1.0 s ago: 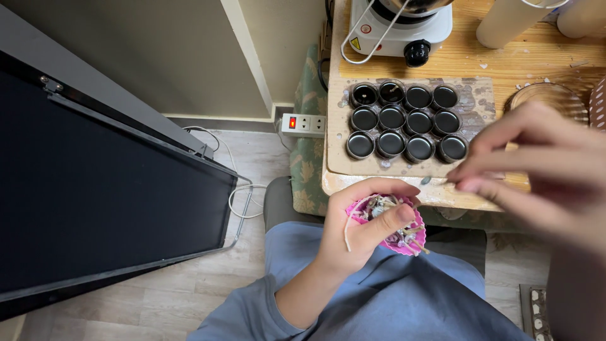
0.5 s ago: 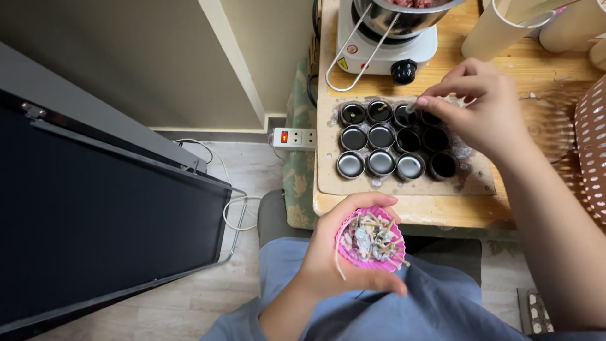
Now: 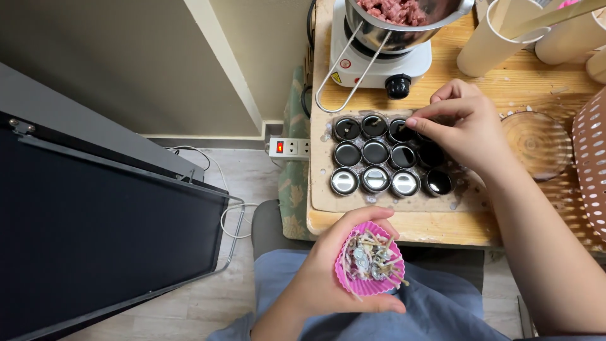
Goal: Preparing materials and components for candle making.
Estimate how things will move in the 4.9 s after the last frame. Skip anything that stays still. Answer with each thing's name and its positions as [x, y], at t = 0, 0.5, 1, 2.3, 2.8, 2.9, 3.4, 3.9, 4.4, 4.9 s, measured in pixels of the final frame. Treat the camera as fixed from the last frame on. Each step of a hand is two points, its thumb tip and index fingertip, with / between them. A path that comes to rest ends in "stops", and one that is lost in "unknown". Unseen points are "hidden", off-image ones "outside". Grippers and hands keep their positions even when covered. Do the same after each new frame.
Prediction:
pink silicone cup of wicks: [369, 260] [366, 260] [365, 257] [379, 239] [373, 239] [368, 240] [367, 236] [367, 235] [364, 232] [362, 233]
candle wick with metal tab: hidden hidden hidden [386, 218] [432, 165] [447, 131] [460, 96] [457, 99] [444, 116] [440, 117]
left hand: [400, 316]/[387, 216] [397, 311]/[384, 214] [395, 306]/[382, 211] [409, 280]/[384, 186] [403, 282]/[380, 185] [399, 281]/[375, 184] [403, 275]/[369, 177] [407, 271]/[365, 176] [404, 264]/[359, 174] [402, 266]/[358, 175]
right hand: [411, 126]/[415, 116] [409, 127]/[416, 117] [411, 128]/[417, 117] [400, 222]/[397, 209] [445, 161]/[452, 159] [464, 129]/[472, 131] [473, 92]/[482, 94] [470, 101]/[475, 95] [461, 115]/[457, 105] [454, 118]/[452, 109]

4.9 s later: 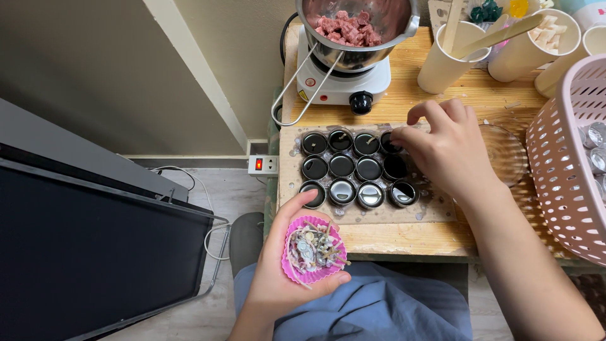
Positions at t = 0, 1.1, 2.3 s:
pink silicone cup of wicks: [313, 250] [325, 257] [305, 260]
candle wick with metal tab: [390, 142] [382, 153] [382, 153]
left hand: [347, 281]/[312, 195] [354, 291]/[329, 199] [333, 288]/[314, 249]
right hand: [402, 143]/[399, 135] [366, 226]/[360, 207] [338, 249]/[337, 236]

